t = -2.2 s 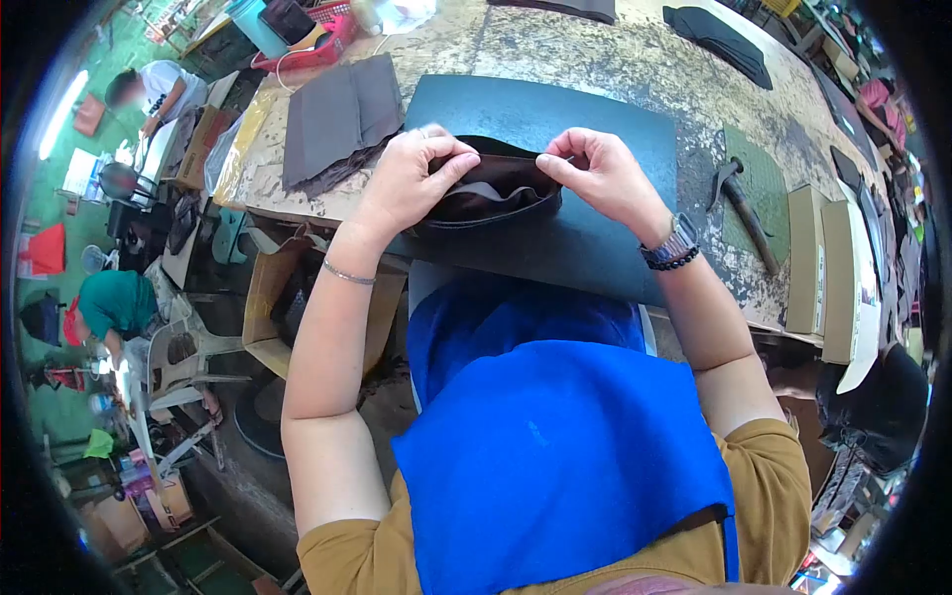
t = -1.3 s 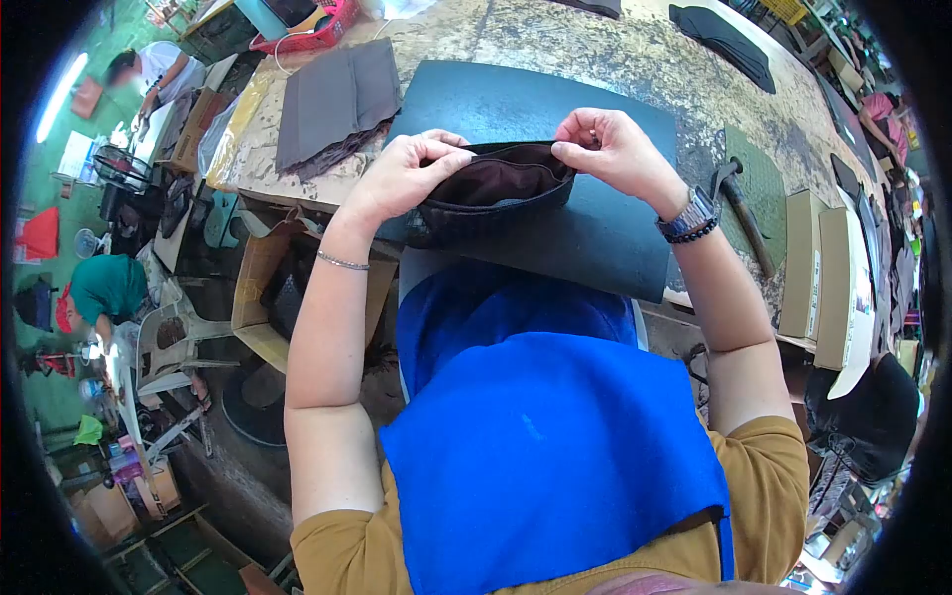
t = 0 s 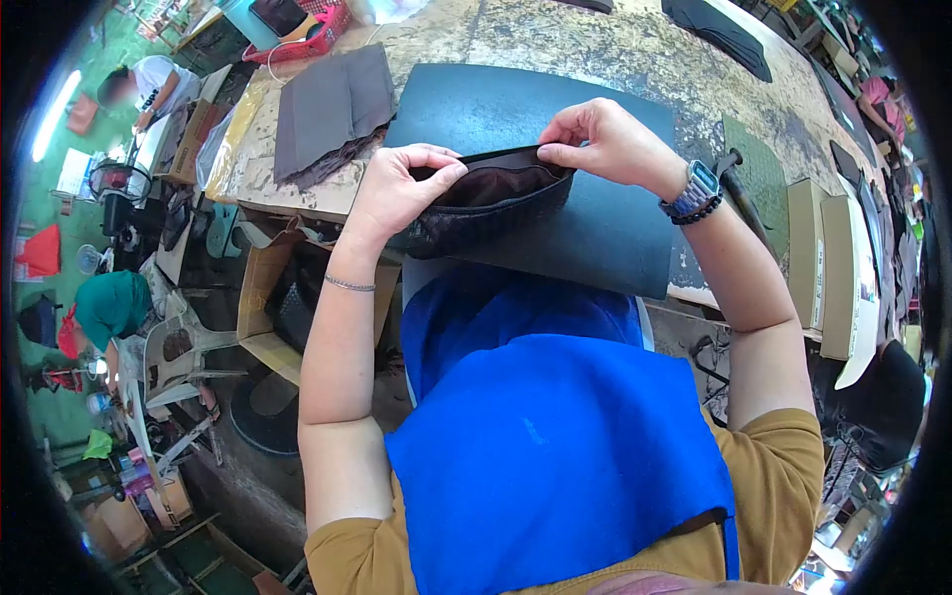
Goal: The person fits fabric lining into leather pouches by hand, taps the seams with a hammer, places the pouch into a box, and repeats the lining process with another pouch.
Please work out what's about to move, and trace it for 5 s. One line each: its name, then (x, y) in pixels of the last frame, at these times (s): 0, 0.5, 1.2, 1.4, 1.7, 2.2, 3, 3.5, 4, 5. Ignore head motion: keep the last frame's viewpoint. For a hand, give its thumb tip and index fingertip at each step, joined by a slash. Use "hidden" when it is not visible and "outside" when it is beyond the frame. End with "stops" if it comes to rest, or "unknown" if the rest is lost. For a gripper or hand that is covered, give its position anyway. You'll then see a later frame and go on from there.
black leather pouch with brown lining: (488, 199) (502, 202) (531, 228) (535, 231) (537, 231) (537, 237) (540, 247) (543, 233) (543, 235) (551, 218)
left hand: (459, 170)/(457, 167) (473, 176)/(469, 173) (499, 191)/(496, 189) (505, 193)/(501, 188) (509, 193)/(505, 188) (493, 191)/(489, 184) (502, 194)/(493, 188) (477, 175)/(473, 174) (484, 158)/(478, 161) (488, 183)/(476, 187)
right hand: (544, 155)/(543, 150) (547, 166)/(550, 162) (555, 190)/(561, 191) (552, 192)/(557, 192) (547, 191)/(551, 188) (548, 187)/(553, 182) (523, 186)/(530, 182) (533, 173)/(533, 152) (531, 196)/(542, 184) (535, 163)/(541, 159)

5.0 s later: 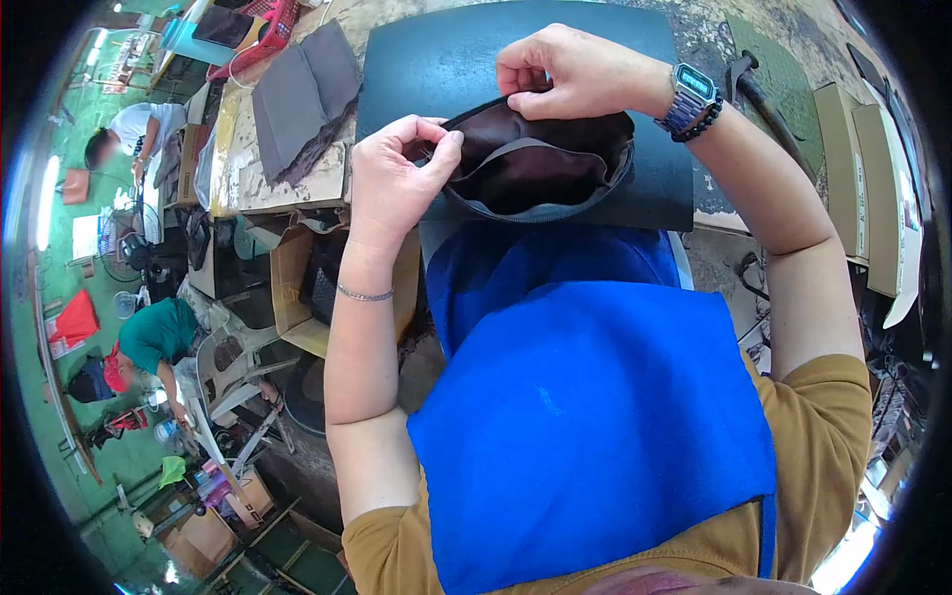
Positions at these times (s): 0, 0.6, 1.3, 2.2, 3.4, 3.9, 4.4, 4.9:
black leather pouch with brown lining: (538, 161) (543, 175) (539, 178) (537, 204) (474, 139) (466, 133) (474, 140) (476, 142)
left hand: (457, 137)/(448, 144) (461, 145)/(450, 149) (463, 160)/(445, 144) (454, 166)/(451, 158) (427, 121)/(434, 133) (415, 132)/(430, 133) (421, 134)/(441, 121) (423, 132)/(440, 118)
right hand: (504, 102)/(513, 96) (483, 116)/(494, 108) (469, 126)/(471, 114) (467, 146)/(464, 133) (441, 108)/(459, 81) (457, 117)/(464, 113) (451, 99)/(458, 96) (456, 102)/(461, 100)

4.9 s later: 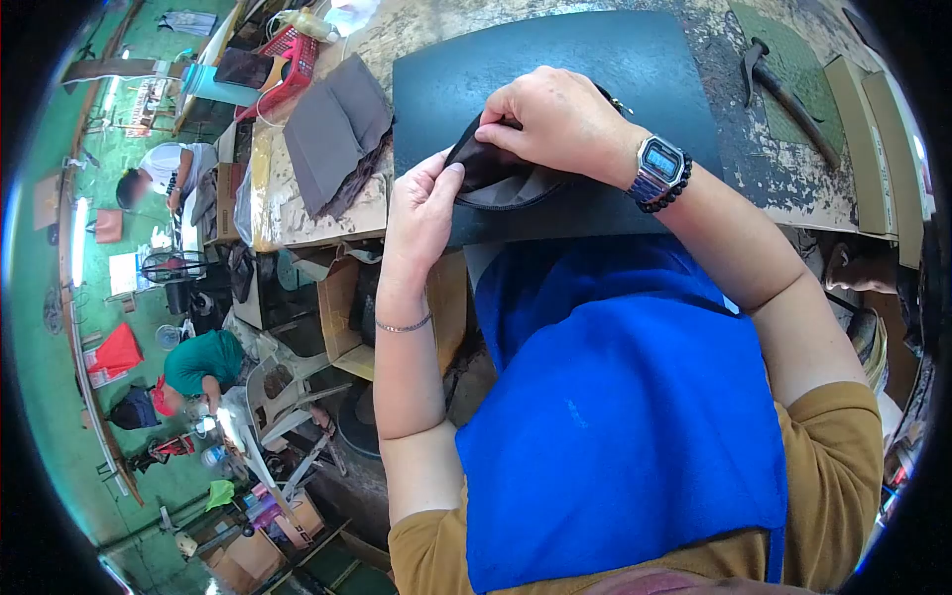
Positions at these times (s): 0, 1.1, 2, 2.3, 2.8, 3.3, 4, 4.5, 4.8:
black leather pouch with brown lining: (515, 167) (519, 159) (523, 158) (525, 159) (533, 174) (549, 160) (554, 152) stops
left hand: (463, 161)/(476, 145) (465, 145)/(458, 107) (473, 149)/(459, 109) (473, 151)/(464, 111) (492, 139)/(487, 97) (497, 138)/(488, 89) (498, 119)/(499, 87) (514, 117)/(513, 83) (518, 114)/(506, 74)
right hand: (491, 129)/(494, 127) (517, 123)/(523, 122) (514, 114)/(515, 99) (516, 116)/(515, 102) (538, 128)/(534, 104) (550, 105)/(557, 95) (546, 100)/(558, 90) stops

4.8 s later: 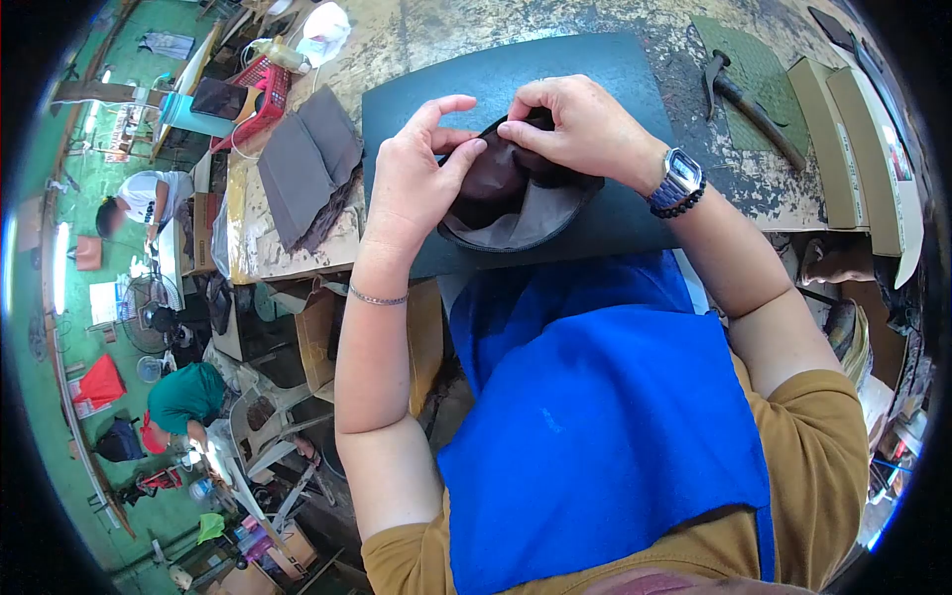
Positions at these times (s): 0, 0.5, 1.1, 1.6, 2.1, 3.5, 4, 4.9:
left hand: (481, 148)/(469, 109) (486, 146)/(462, 98) (471, 140)/(460, 110) (461, 162)/(456, 119) (461, 163)/(453, 121) (474, 159)/(460, 124) (477, 144)/(459, 102) (485, 139)/(469, 102)
right hand: (507, 131)/(518, 125) (511, 132)/(519, 124) (508, 172)/(515, 156) (507, 139)/(522, 129) (500, 156)/(515, 139) (498, 144)/(506, 132) (517, 132)/(526, 124) (513, 131)/(523, 123)

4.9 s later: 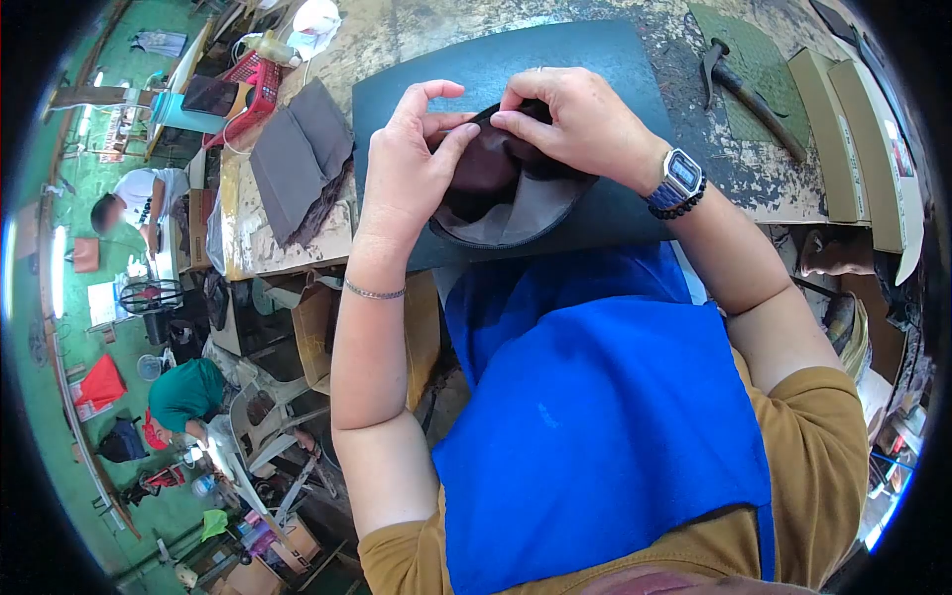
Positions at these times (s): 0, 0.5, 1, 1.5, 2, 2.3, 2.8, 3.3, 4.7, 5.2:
black leather pouch with brown lining: (510, 178) (510, 180) (511, 183) (514, 175) (518, 180) (522, 174) (531, 166) (531, 165) (561, 181) (587, 185)
left hand: (474, 130)/(457, 92) (479, 129)/(449, 86) (484, 129)/(464, 89) (487, 120)/(476, 76) (499, 117)/(493, 78) (485, 108)/(500, 97) (485, 118)/(502, 106) (489, 115)/(483, 77) (536, 112)/(536, 102) (541, 129)/(541, 114)
right hand: (503, 121)/(513, 113) (504, 119)/(512, 112) (507, 119)/(515, 112) (530, 106)/(537, 99) (532, 110)/(535, 97) (561, 113)/(556, 88) (550, 103)/(543, 91) (540, 99)/(552, 92) (568, 104)/(564, 86) (580, 110)/(573, 92)

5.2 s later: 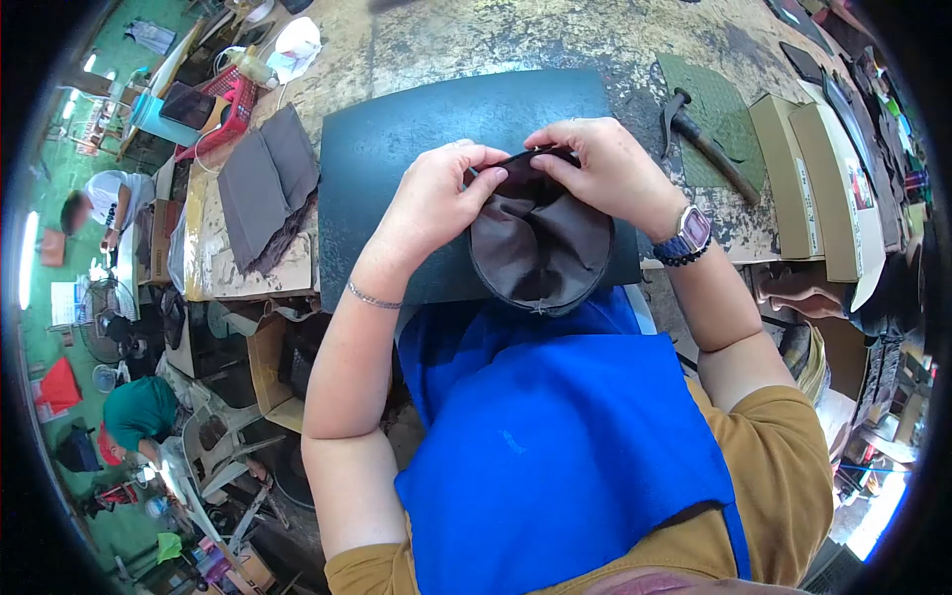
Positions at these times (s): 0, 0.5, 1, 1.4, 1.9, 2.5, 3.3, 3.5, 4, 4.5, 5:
black leather pouch with brown lining: (541, 234) (541, 245) (478, 196) (447, 219) (433, 243) (432, 228) (447, 222) (443, 239) (408, 270) (338, 237) (369, 222)
left hand: (501, 178)/(502, 163) (510, 166)/(498, 161) (481, 239)/(462, 192) (468, 270)/(458, 251) (458, 281)/(454, 259) (319, 241)/(326, 208) (455, 267)/(446, 238) (452, 286)/(450, 272) (329, 245)/(325, 225) (325, 215)/(342, 164) (338, 211)/(370, 183)
right hand: (539, 162)/(535, 144) (531, 167)/(533, 150) (525, 263)/(521, 235) (504, 255)/(493, 236) (486, 274)/(471, 251) (509, 249)/(508, 233) (488, 252)/(477, 245) (493, 279)/(479, 271) (456, 308)/(422, 310) (449, 199)/(423, 103) (422, 240)/(398, 192)

